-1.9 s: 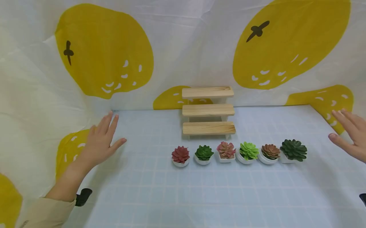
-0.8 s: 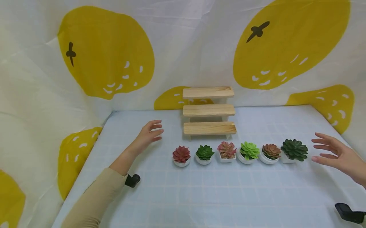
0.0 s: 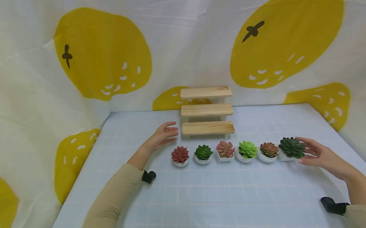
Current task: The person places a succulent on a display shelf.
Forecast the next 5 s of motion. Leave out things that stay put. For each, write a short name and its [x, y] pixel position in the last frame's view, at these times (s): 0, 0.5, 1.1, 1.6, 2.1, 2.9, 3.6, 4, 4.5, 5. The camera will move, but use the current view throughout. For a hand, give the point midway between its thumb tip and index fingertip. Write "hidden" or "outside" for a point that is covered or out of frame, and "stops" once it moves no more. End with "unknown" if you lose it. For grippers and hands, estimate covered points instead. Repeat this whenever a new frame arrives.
dark green succulent in square white pot: [291, 149] [291, 149] [291, 149] [291, 149] [291, 149] [296, 138] [297, 123] [295, 109] [287, 99] [275, 89]
left hand: [175, 128] [180, 128] [182, 128] stops
right hand: [299, 148] [298, 150] [296, 152] [298, 153] [298, 154] [302, 143] [302, 127] [299, 113] [291, 103] [278, 93]

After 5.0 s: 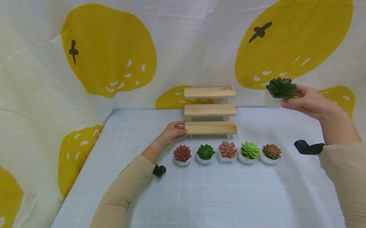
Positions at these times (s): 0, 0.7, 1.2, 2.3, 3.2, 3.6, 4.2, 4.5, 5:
dark green succulent in square white pot: [280, 91] [261, 83] [247, 82] [222, 80] [207, 83] [201, 82] stops
right hand: [283, 95] [264, 87] [249, 84] [223, 83] [211, 83] [207, 82] [205, 82] [207, 82] [212, 82]

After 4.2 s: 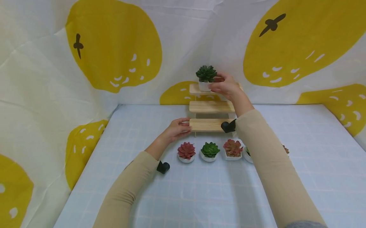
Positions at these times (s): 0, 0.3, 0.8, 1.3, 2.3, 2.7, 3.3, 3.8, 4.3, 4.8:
right hand: [212, 79] [214, 78] [218, 79] [227, 79] [249, 93] [262, 100] [278, 116] [284, 129] [286, 140] [284, 144]

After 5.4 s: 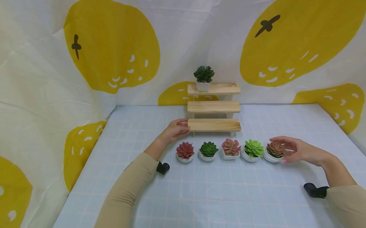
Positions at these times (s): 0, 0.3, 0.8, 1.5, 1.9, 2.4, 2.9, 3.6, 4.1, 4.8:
brownish succulent in round white pot: [274, 152] [274, 152] [275, 151] [275, 150] [276, 149] [277, 145] [277, 142] [276, 134] [275, 128] [271, 115]
right hand: [278, 150] [276, 152] [276, 153] [275, 152] [277, 149] [278, 145] [279, 141] [278, 133] [277, 128] [272, 114]

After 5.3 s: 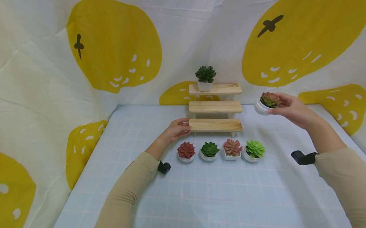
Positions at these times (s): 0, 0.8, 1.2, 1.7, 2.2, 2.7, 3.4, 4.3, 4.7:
brownish succulent in round white pot: [267, 103] [255, 91] [246, 85] [237, 82] [230, 81] stops
right hand: [268, 103] [255, 89] [246, 85] [236, 81] [229, 79] [227, 78] [230, 78] [248, 80] [254, 84]

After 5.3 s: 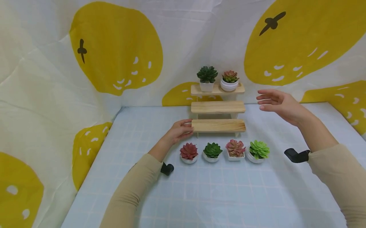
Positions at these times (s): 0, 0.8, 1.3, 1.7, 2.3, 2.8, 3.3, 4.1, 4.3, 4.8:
right hand: [260, 99] [265, 124] [269, 134] [267, 141] [264, 149] [261, 152] [259, 154] [259, 153] [259, 152] [260, 149]

